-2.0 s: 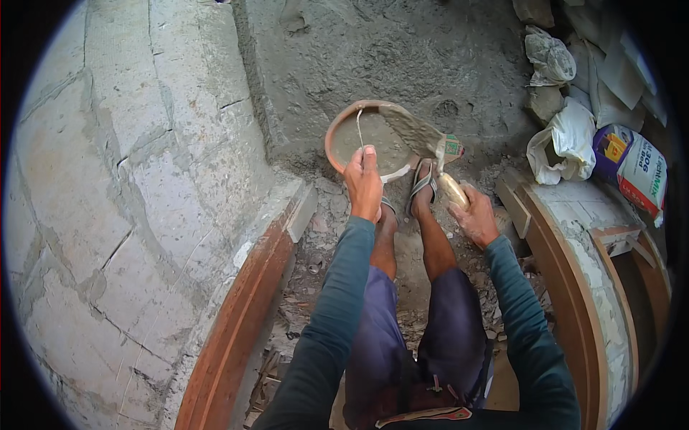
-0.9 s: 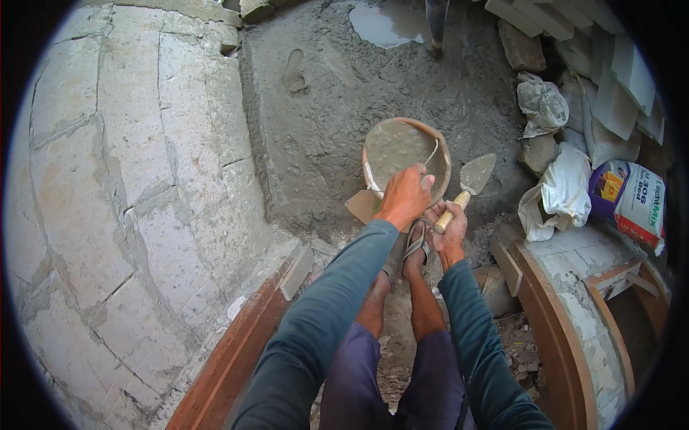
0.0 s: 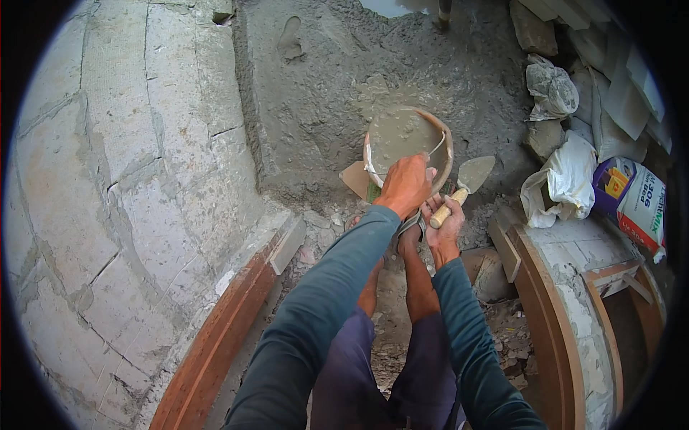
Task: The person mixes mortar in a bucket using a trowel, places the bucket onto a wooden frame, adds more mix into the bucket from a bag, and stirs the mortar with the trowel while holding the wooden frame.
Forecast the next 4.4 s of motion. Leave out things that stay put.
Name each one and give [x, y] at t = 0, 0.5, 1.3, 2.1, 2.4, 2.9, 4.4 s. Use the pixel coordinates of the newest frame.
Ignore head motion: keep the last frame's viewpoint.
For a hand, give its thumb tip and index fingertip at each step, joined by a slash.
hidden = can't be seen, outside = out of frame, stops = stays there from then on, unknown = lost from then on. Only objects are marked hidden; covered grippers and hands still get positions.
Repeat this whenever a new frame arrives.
orange mortar bucket with wire handle: [408, 152] [403, 155] [397, 213] [417, 238] stops
steel trowel with wooden handle: [463, 190] [456, 197] [453, 267] [434, 293] [444, 242] [424, 253] [422, 256]
left hand: [432, 172]/[425, 161] [426, 176]/[419, 163] [424, 266]/[417, 245] [418, 257]/[419, 248] [403, 241]/[407, 235] [381, 263]/[379, 246] [336, 349]/[327, 328]
right hand: [448, 198]/[440, 190] [440, 204]/[435, 195] [425, 290]/[431, 278] [425, 317]/[433, 310] [432, 264]/[433, 258] [418, 269]/[422, 268] [418, 269]/[428, 260]

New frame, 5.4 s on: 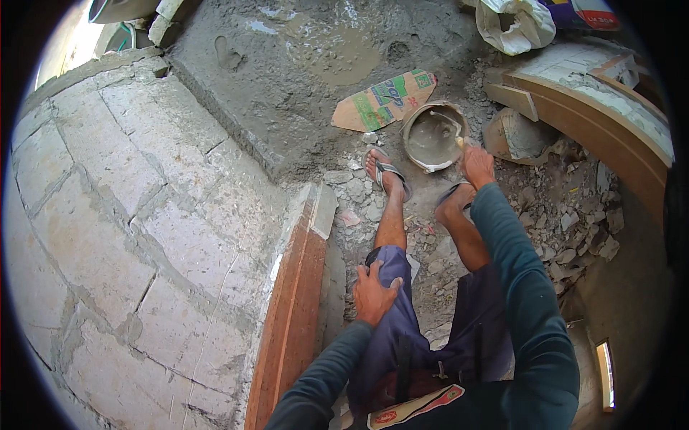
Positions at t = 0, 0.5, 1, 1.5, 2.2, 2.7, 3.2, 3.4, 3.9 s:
steel trowel with wooden handle: [458, 135] [440, 154] [458, 141] [445, 147] [451, 144] [439, 146] [454, 136] [450, 134] [445, 156]
right hand: [465, 152]/[467, 151] [441, 168]/[448, 169] [466, 164]/[469, 153] [444, 158]/[448, 158] [449, 155]/[452, 162] [445, 162]/[452, 158] [446, 153]/[445, 151] [450, 150]/[450, 154] [447, 174]/[446, 171]

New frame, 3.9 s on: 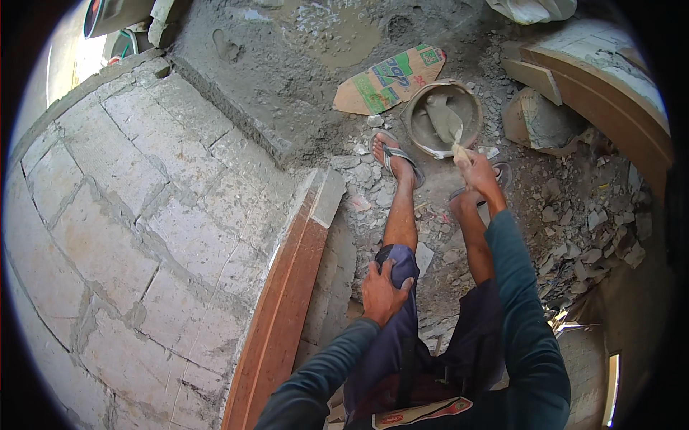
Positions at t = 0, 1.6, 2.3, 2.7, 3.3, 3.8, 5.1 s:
steel trowel with wooden handle: [455, 141] [458, 151] [448, 128] [450, 127] [448, 131] [441, 137] [466, 120]
left hand: [410, 280]/[391, 261] [399, 116]/[391, 109] [404, 124]/[402, 124] [406, 124]/[405, 126] [414, 127]/[412, 127] [423, 126]/[421, 127] [421, 131]/[418, 129]
right hand: [457, 161]/[456, 158] [457, 172]/[462, 173] [445, 140]/[446, 145] [452, 138]/[452, 148] [452, 138]/[457, 145] [454, 141]/[458, 149] [466, 143]/[470, 138]

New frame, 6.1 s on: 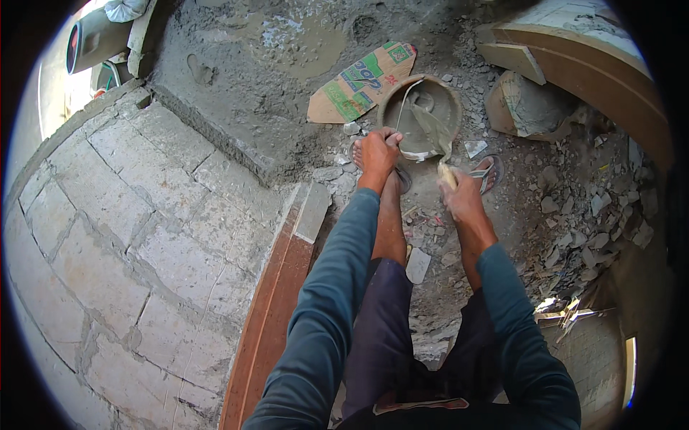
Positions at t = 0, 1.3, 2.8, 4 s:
orange mortar bucket with wire handle: [419, 117] [420, 118] [433, 140] hidden
steel trowel with wooden handle: [442, 156] [451, 151] [526, 228] [520, 344]
left hand: [399, 134]/[396, 136] [416, 133]/[419, 142] [462, 160]/[451, 173] unknown
right hand: [440, 182]/[443, 173] [447, 172]/[455, 170] [513, 246]/[512, 251] [509, 355]/[503, 358]

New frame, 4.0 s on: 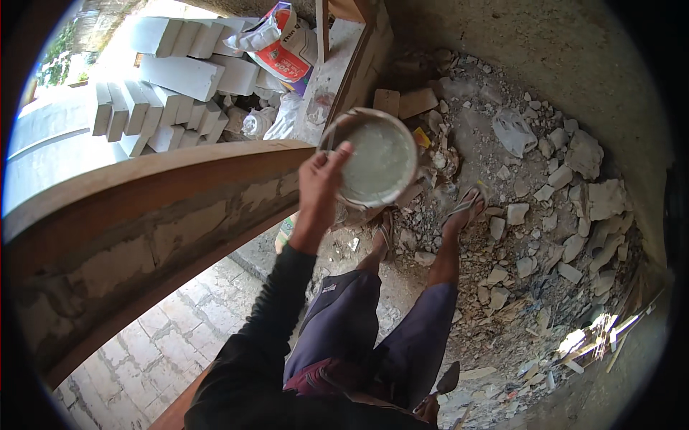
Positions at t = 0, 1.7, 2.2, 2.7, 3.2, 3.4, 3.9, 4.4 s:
orange mortar bucket with wire handle: [369, 158] [306, 94] stops
steel trowel with wooden handle: [445, 385] outside [271, 19] hidden hidden hidden hidden [283, 23]
right hand: [428, 394]/[423, 398] [298, 11]/[303, 5] [279, 14]/[282, 8] [285, 20]/[290, 19] [308, 30]/[311, 29] [314, 31]/[312, 33] [311, 33]/[311, 29] [287, 21]/[299, 17]

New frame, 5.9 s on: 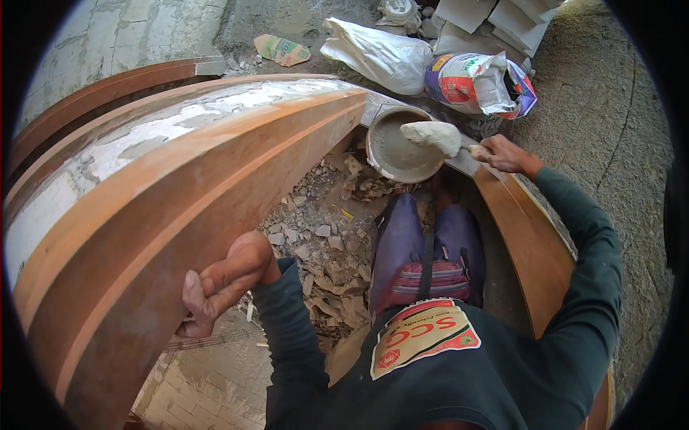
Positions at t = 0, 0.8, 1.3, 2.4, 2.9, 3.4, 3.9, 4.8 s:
steel trowel with wooden handle: [450, 142] [427, 133] [440, 146] [427, 160] [439, 143] [432, 146] [430, 148] [427, 150]
left hand: [206, 293]/[188, 274] [222, 268]/[210, 244] [177, 356]/[130, 388] outside outside outside outside outside
right hand: [475, 153]/[489, 155] [443, 158]/[449, 155] [439, 169]/[442, 166] [429, 175]/[431, 175] [430, 152]/[431, 152] [429, 160]/[430, 162] [432, 163]/[433, 161] [430, 168]/[433, 165]

